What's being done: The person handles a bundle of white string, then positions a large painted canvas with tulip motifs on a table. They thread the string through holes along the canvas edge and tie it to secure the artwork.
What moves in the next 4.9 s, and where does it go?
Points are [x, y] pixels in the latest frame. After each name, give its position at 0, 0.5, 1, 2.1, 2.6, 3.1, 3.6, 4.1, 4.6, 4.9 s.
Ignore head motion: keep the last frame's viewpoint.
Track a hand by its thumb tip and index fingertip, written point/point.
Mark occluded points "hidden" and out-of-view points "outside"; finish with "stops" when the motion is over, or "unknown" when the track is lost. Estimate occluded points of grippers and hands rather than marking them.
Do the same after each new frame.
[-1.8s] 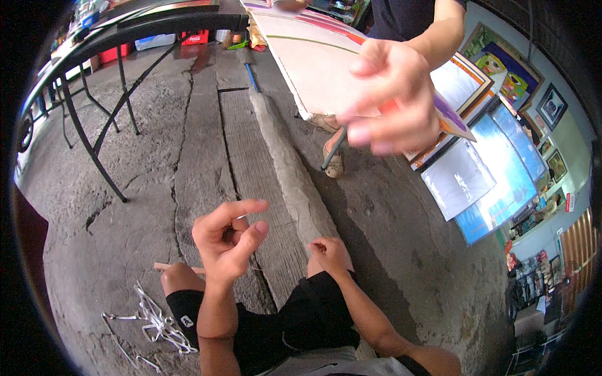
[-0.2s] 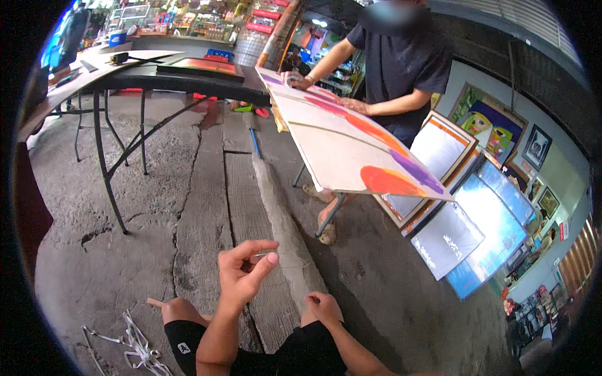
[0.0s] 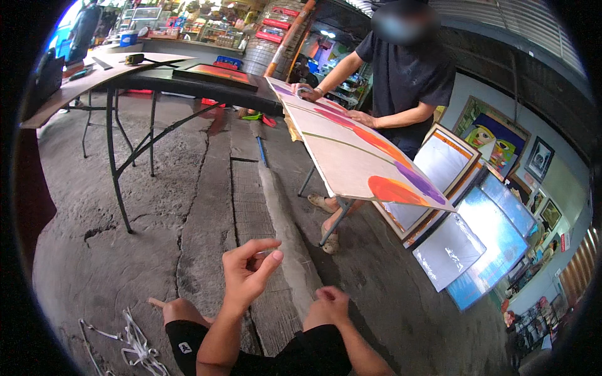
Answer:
large tulip painting on canvas board: [353, 155] [353, 155] [325, 165] [323, 170] [322, 169] [333, 166] [343, 164] [339, 168] [341, 168] [334, 168]
thin white string: [265, 253] [260, 236] [265, 280] [251, 295] stops
left hand: [277, 252]/[275, 246] [272, 244]/[270, 237] [268, 279]/[266, 274] [251, 276]/[249, 271] [252, 276]/[249, 271] [250, 275]/[247, 270] [247, 274]/[245, 270] [252, 274]/[249, 269] [255, 272]/[252, 268] [257, 272]/[254, 268]
right hand: [318, 291]/[320, 290] [364, 197]/[366, 186] [342, 197]/[343, 192] [340, 197]/[342, 194] [339, 199]/[339, 196] [328, 204]/[333, 202] [324, 207]/[330, 205] [327, 204]/[334, 203] stops

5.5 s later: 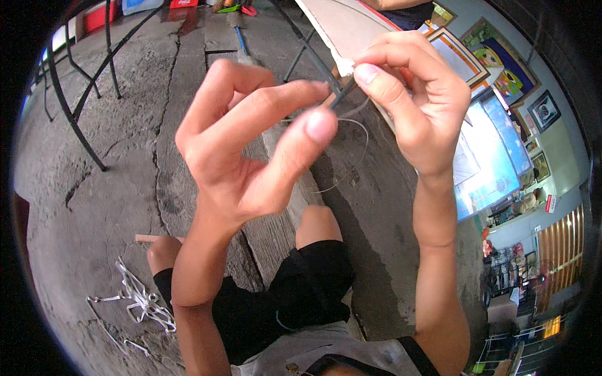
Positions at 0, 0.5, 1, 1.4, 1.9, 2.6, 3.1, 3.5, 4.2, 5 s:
large tulip painting on canvas board: [353, 23] [352, 24] [353, 21] [345, 23] [332, 24] [323, 28] [314, 28] [305, 33] [313, 32] [325, 35]
thin white string: [365, 141] [327, 174] [337, 168] [350, 150] [341, 163] [336, 153] [332, 148] [330, 151] [347, 195] [341, 180]
left hand: [313, 112]/[307, 88] [331, 72]/[338, 60] [334, 64]/[338, 57] [331, 69]/[337, 61] [325, 74]/[337, 60] [317, 79]/[329, 68] [311, 77]/[317, 73] [306, 79]/[309, 73] [325, 70]/[327, 84] [328, 67]/[338, 72]
right hand: [367, 73]/[363, 63] [369, 70]/[361, 64] [373, 67]/[365, 63] [363, 72]/[358, 66] [350, 65]/[362, 80] [338, 71]/[365, 81] [331, 67]/[350, 79] [322, 67]/[345, 81] [326, 60]/[342, 77] [341, 53]/[339, 64]

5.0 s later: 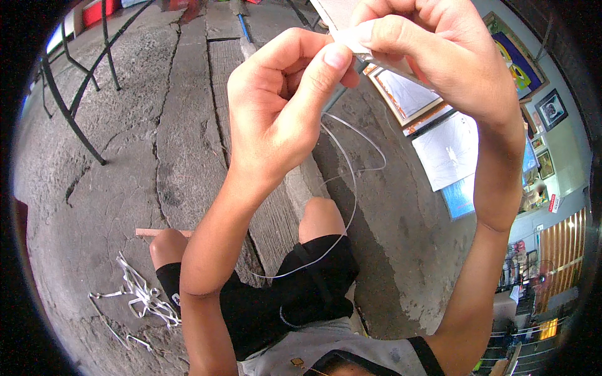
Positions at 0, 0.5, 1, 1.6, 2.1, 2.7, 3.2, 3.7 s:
large tulip painting on canvas board: [339, 11] [341, 10] [354, 8] [423, 25] [437, 32] [424, 16] [412, 19] [424, 22]
thin white string: [355, 183] [351, 192] [341, 190] [312, 223] [280, 148] [300, 159] [321, 179] [281, 73]
left hand: [342, 50]/[352, 57] [345, 49]/[352, 57] [340, 50]/[346, 58] [320, 33]/[319, 69] [300, 34]/[295, 68] [305, 34]/[305, 57] [329, 36]/[320, 68] [319, 51]/[296, 12]
right hand: [359, 33]/[355, 47] [359, 30]/[359, 47] [388, 71]/[366, 35] [361, 87]/[365, 64] [433, 101]/[440, 90] [437, 92]/[443, 82] [434, 94]/[441, 84] [433, 99]/[446, 93]

